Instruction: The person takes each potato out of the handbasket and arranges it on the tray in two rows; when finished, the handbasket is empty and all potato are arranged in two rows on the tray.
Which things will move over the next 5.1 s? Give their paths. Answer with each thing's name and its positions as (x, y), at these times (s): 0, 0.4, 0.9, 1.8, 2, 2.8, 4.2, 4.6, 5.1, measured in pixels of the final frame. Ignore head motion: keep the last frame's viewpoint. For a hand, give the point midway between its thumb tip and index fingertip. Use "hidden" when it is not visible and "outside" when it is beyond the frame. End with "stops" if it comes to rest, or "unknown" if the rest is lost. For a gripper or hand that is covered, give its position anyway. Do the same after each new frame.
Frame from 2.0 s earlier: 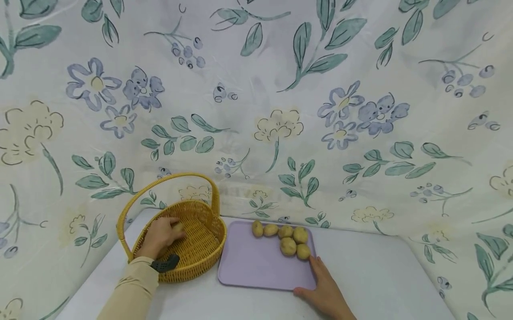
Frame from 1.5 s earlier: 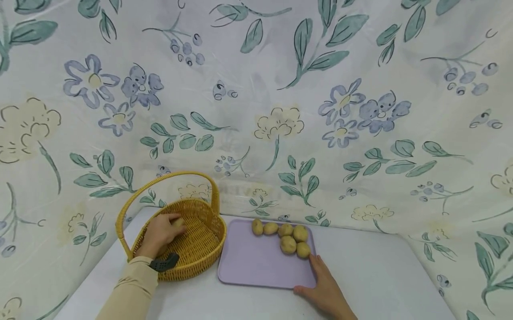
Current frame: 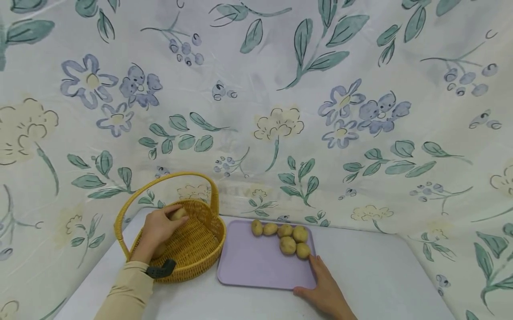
yellow-brown potato: (178, 213) (182, 213) (189, 211) (227, 219) (236, 222) (259, 233) (271, 238) stops
left hand: (180, 212) (184, 209) (192, 207) (231, 217) (239, 219) (261, 230) (272, 236) stops

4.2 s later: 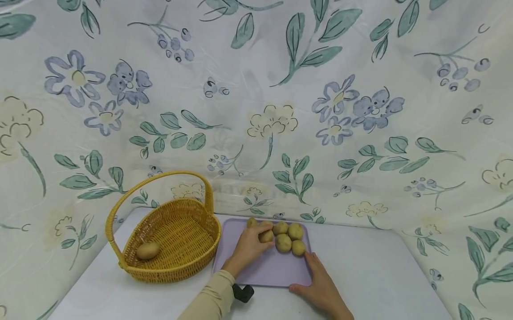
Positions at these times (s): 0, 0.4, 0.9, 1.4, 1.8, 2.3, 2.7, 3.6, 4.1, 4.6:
left hand: (267, 234) (268, 235) (269, 238) (270, 237) (271, 236) (274, 231) (262, 229) (184, 223) (167, 228) (164, 232)

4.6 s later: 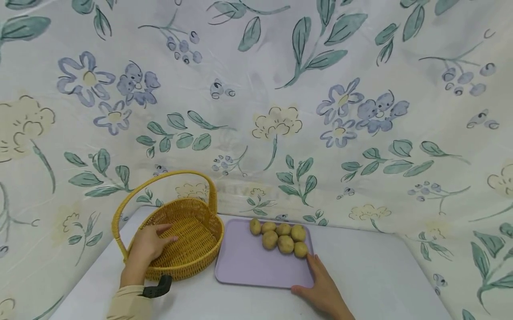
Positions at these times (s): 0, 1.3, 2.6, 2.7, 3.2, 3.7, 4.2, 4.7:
left hand: (168, 231) (175, 215) (182, 214) (182, 214) (181, 218) (181, 220) stops

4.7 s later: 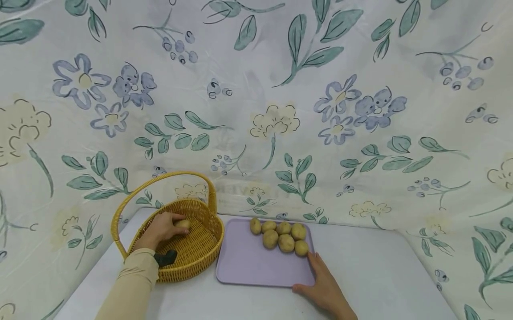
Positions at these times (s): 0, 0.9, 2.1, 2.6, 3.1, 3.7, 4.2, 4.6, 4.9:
yellow-brown potato: (182, 225) (184, 220) (195, 215) (203, 215) (212, 218) (225, 221) (238, 229) (248, 232) (249, 233)
left hand: (182, 225) (184, 220) (194, 213) (202, 214) (213, 217) (226, 221) (239, 228) (248, 232) (250, 231)

